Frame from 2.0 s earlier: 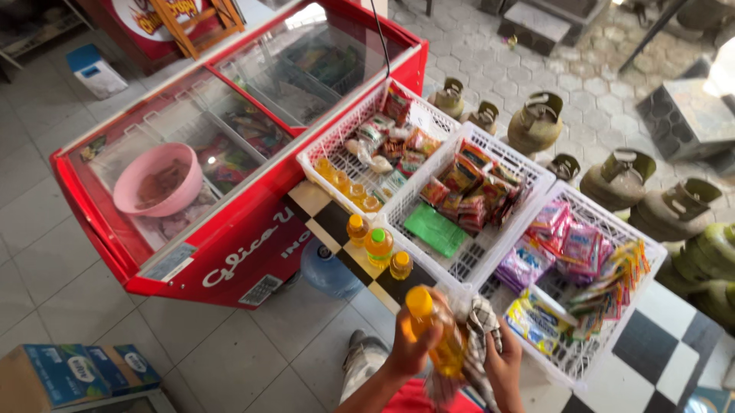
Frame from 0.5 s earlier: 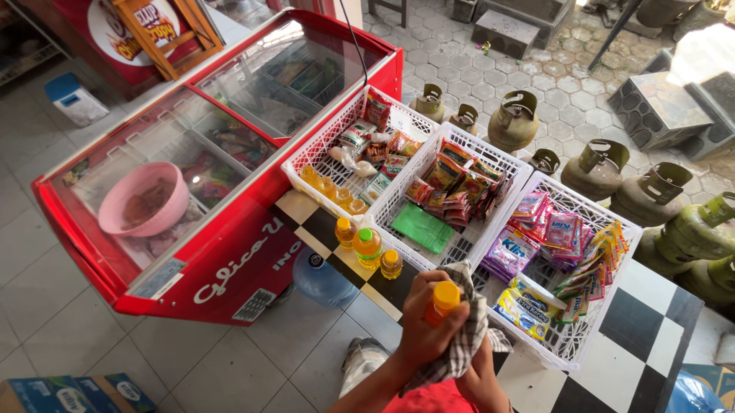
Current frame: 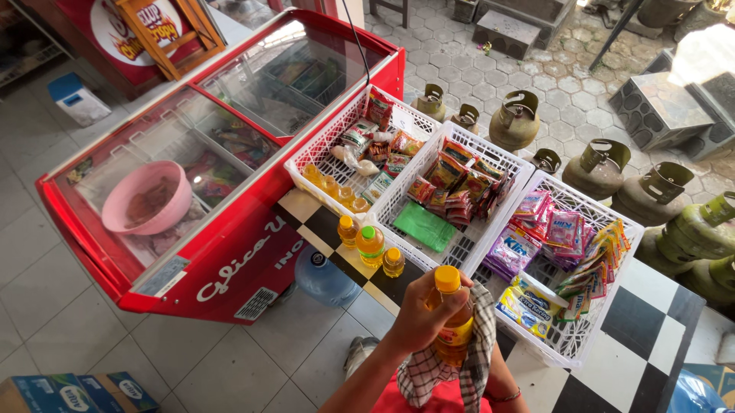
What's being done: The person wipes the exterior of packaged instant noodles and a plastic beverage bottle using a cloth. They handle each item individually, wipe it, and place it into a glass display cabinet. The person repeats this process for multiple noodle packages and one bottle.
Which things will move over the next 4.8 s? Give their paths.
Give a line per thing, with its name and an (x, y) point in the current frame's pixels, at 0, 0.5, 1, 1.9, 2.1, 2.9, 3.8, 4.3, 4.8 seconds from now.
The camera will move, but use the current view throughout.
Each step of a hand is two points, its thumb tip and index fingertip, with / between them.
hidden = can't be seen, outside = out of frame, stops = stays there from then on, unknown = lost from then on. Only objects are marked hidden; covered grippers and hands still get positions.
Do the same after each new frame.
large yellow-capped bottle of amber liquid: (450, 319) (436, 313) (431, 310) (419, 283) (422, 296) (462, 313) (468, 307) (466, 306) (443, 298)
checkered cloth: (459, 350) (470, 310) (455, 332) (452, 309) (451, 322) (456, 366) (470, 361) (481, 354) (456, 334)
left hand: (465, 294)/(468, 288) (451, 298)/(447, 290) (435, 295)/(445, 289) (432, 265)/(436, 262) (440, 283)/(442, 278) (474, 300)/(482, 298) (473, 294)/(474, 281) (482, 296)/(484, 289) (462, 293)/(461, 286)
right hand: (456, 342)/(457, 313) (466, 334)/(474, 307) (458, 330)/(464, 304) (443, 356)/(447, 332) (469, 329)/(464, 320) (478, 352)/(475, 317) (483, 343)/(477, 320) (477, 338)/(483, 310) (450, 339)/(478, 295)

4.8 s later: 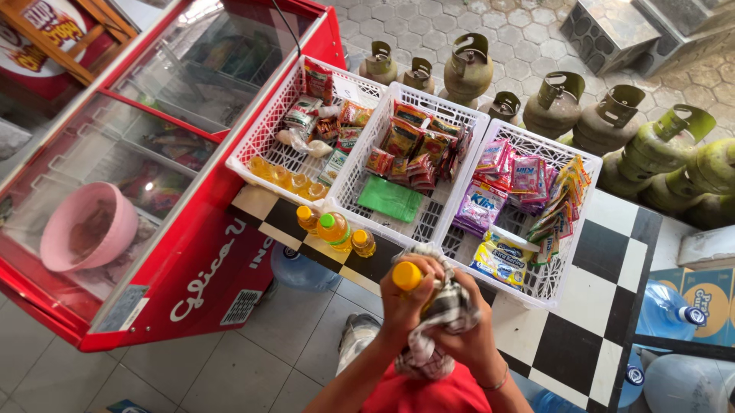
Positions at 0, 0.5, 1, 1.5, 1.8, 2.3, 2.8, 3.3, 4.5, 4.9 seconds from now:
large yellow-capped bottle of amber liquid: (416, 293) (447, 280) (434, 282) (454, 294) (460, 273) (445, 297) (428, 301) (397, 340) (371, 266) (369, 281)
checkered cloth: (439, 319) (432, 345) (450, 326) (439, 341) (461, 331) (487, 309) (583, 283) (430, 304) (411, 305) (448, 309)
left hand: (434, 284)/(432, 276) (450, 261)/(451, 244) (442, 256)/(447, 251) (448, 268)/(469, 258) (478, 303)/(468, 252) (455, 321)/(452, 268) (433, 306)/(434, 276) (430, 338)/(431, 314) (355, 260)/(373, 238) (355, 277)/(378, 261)
right hand: (433, 326)/(455, 276) (467, 316)/(455, 297) (463, 295)/(457, 275) (475, 304)/(460, 290) (483, 292)/(482, 278) (500, 271)/(498, 249) (479, 257)/(480, 241) (432, 296)/(432, 279) (433, 312)/(425, 285) (497, 291)/(488, 282)

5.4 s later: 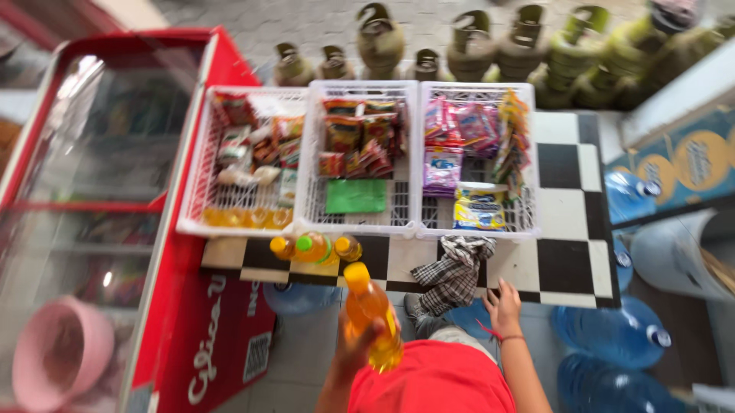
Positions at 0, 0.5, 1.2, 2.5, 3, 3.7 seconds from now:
large yellow-capped bottle of amber liquid: (372, 318) (424, 355) outside outside outside hidden
left hand: (383, 327)/(383, 292) (430, 386)/(433, 339) outside outside outside outside
right hand: (500, 272)/(505, 270) outside outside outside outside outside

